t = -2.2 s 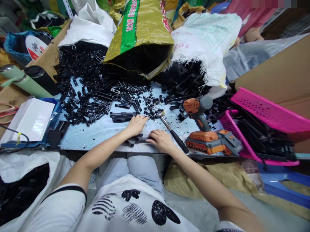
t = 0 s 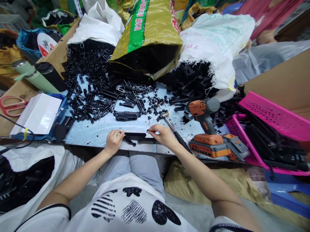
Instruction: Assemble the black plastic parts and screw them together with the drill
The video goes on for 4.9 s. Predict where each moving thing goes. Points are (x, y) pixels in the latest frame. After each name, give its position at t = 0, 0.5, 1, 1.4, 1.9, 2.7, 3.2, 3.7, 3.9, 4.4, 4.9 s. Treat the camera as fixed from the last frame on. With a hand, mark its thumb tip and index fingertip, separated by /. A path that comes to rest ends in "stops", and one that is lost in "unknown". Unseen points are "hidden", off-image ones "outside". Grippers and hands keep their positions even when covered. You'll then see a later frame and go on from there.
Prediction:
black hinged plastic bracket: (135, 135) (135, 134) (138, 134) (140, 136) (140, 137) (145, 164) (130, 117) (127, 120) stops
long black plastic arm: (151, 140) (151, 140) (151, 140) (147, 137) (148, 139) (149, 157) hidden hidden hidden hidden hidden
black plastic channel bracket: hidden hidden hidden hidden hidden hidden hidden (143, 85) (143, 84) (140, 136) (141, 136)
short black plastic link: hidden hidden hidden hidden hidden hidden hidden hidden hidden (114, 124) (132, 130)
left hand: (124, 134)/(125, 133) (124, 134)/(126, 131) (138, 138)/(139, 131) (144, 142)/(140, 133) (143, 144)/(140, 133) (134, 169)/(144, 145) (134, 120)/(132, 112) (104, 93)/(106, 89) (107, 101)/(107, 99) (112, 123)/(115, 119) (130, 133)/(132, 126)
right hand: (148, 131)/(148, 132) (147, 132)/(147, 135) (146, 135)/(143, 134) (148, 142)/(144, 134) (150, 141)/(145, 133) (135, 138)/(130, 130) (146, 84)/(148, 82) (143, 88)/(148, 86) (141, 89)/(146, 87) (144, 133)/(139, 128) (141, 128)/(137, 123)

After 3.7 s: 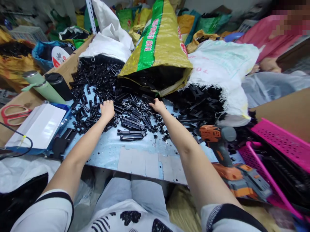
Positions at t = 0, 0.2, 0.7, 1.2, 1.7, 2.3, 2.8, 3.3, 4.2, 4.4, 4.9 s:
black plastic channel bracket: (150, 101) (149, 100) (145, 157) (146, 157) (145, 153) (145, 158) (140, 157) (132, 152) (129, 157) (130, 158) (133, 154)
short black plastic link: hidden hidden (119, 141) (137, 150) (139, 151) (140, 154) (127, 151) (123, 152) (115, 154) (115, 155) (118, 162)
long black plastic arm: hidden hidden hidden hidden hidden hidden hidden (166, 122) (156, 173) (156, 174) (155, 167)
left hand: (110, 107)/(112, 103) (112, 115)/(112, 113) (116, 142)/(119, 137) (135, 155)/(138, 147) (139, 159)/(142, 151) (139, 163)/(145, 154) (130, 156)/(131, 145) (132, 157)/(136, 152) (141, 173)/(141, 155) (142, 174)/(141, 156) (142, 169)/(140, 155)
right hand: (150, 104)/(154, 102) (148, 104)/(153, 103) (150, 156)/(145, 150) (148, 151)/(143, 143) (144, 163)/(141, 147) (145, 169)/(147, 150) (150, 140)/(146, 134) (169, 126)/(166, 127) (145, 171)/(150, 167) (146, 172)/(150, 167) (146, 166)/(150, 161)

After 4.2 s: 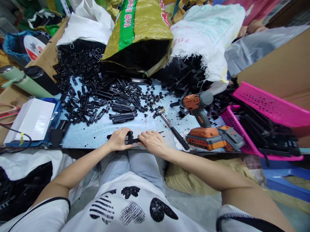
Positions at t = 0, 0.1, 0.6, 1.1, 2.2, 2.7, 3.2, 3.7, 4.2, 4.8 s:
black plastic channel bracket: (124, 137) (124, 137) (127, 134) (121, 128) (127, 136) (135, 135) (135, 135) (129, 135) (123, 136) (137, 135)
short black plastic link: (110, 137) (110, 137) (114, 143) (117, 132) (113, 136) (118, 139) (124, 141) (124, 141) (124, 142) hidden
long black plastic arm: (143, 139) (143, 140) (142, 136) hidden (145, 137) (150, 136) (153, 139) (153, 139) (153, 139) (147, 137)
left hand: (134, 146)/(132, 132) (134, 146)/(132, 132) (134, 142)/(132, 132) (152, 123)/(150, 114) (138, 141)/(134, 131) (151, 116)/(146, 114) (118, 125)/(117, 124) (122, 131)/(125, 129) (126, 141)/(124, 142) (139, 139)/(139, 128)
right hand: (137, 143)/(141, 140) (137, 144)/(141, 140) (138, 140)/(142, 136) (140, 132)/(135, 131) (141, 140)/(144, 137) (152, 133)/(154, 131) (159, 104)/(158, 102) (145, 133)/(142, 131) (122, 139)/(119, 130) (146, 141)/(145, 129)

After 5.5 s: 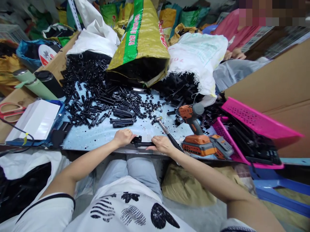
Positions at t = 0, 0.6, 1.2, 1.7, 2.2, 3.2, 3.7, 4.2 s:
black plastic channel bracket: (137, 140) (128, 181) (126, 140) (124, 150) (141, 189) (119, 127) stops
long black plastic arm: (147, 144) (143, 180) (142, 136) (136, 150) (157, 192) hidden hidden hidden
black plastic channel bracket: hidden hidden hidden hidden hidden (139, 90) (136, 132) (135, 133)
short black plastic link: hidden hidden hidden hidden hidden hidden (121, 129) (128, 132)
left hand: (136, 135)/(130, 137) (122, 163)/(124, 172) (121, 135)/(116, 139) (123, 145)/(117, 147) (125, 204)/(138, 175) (105, 118)/(103, 117) (120, 132)/(122, 126) (127, 136)/(129, 128)
right hand: (146, 149)/(154, 144) (149, 177)/(142, 169) (122, 145)/(131, 142) (136, 158)/(143, 150) (125, 175)/(122, 167) (140, 94)/(142, 90) (134, 127)/(132, 119) (134, 134)/(130, 125)

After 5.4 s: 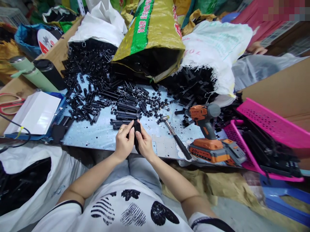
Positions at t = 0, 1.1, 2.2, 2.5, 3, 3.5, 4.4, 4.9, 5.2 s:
black plastic channel bracket: (137, 135) (142, 147) (142, 138) (137, 132) (139, 130) (150, 128) (137, 132) (136, 139) (137, 138)
short black plastic link: (132, 131) (136, 144) (130, 141) (134, 127) (138, 121) (144, 109) (135, 126) (128, 131) (124, 133)
left hand: (133, 128)/(135, 121) (132, 150)/(138, 150) (135, 144)/(136, 135) (131, 133)/(133, 121) (132, 128)/(136, 118) (123, 123)/(126, 115) (130, 131)/(133, 122) (130, 139)/(133, 133) (136, 141)/(140, 136)
right hand: (136, 132)/(136, 120) (137, 141)/(134, 140) (139, 150)/(137, 127) (139, 136)/(137, 122) (137, 136)/(141, 119) (153, 120)/(139, 125) (136, 140)/(136, 125) (167, 87)/(169, 88) (166, 91)/(167, 95)

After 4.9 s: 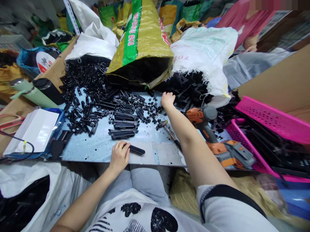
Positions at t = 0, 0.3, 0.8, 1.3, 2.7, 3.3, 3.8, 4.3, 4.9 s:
black plastic channel bracket: (134, 150) (136, 148) (130, 148) (131, 148) (138, 148) (138, 148) (138, 148) (136, 148) (140, 165)
short black plastic link: (125, 142) (121, 145) (116, 149) (117, 148) (129, 155) (129, 155) (129, 155) (129, 155) (133, 167)
long black plastic arm: hidden hidden (155, 146) (148, 156) (152, 153) (157, 154) (157, 154) (157, 154) (156, 167)
left hand: (128, 150)/(131, 144) (135, 151)/(138, 146) (139, 147)/(143, 140) (136, 151)/(138, 146) (153, 135)/(155, 131) (145, 129)/(144, 128) (126, 142)/(123, 143) (124, 143)/(120, 138) (140, 163)/(132, 161)
right hand: (160, 93)/(163, 95) (160, 98)/(162, 102) (167, 143)/(151, 142) (147, 161)/(150, 157) (152, 157)/(153, 152) (164, 113)/(164, 113) (162, 123)/(159, 119) (150, 150)/(146, 148) (157, 177)/(166, 166)

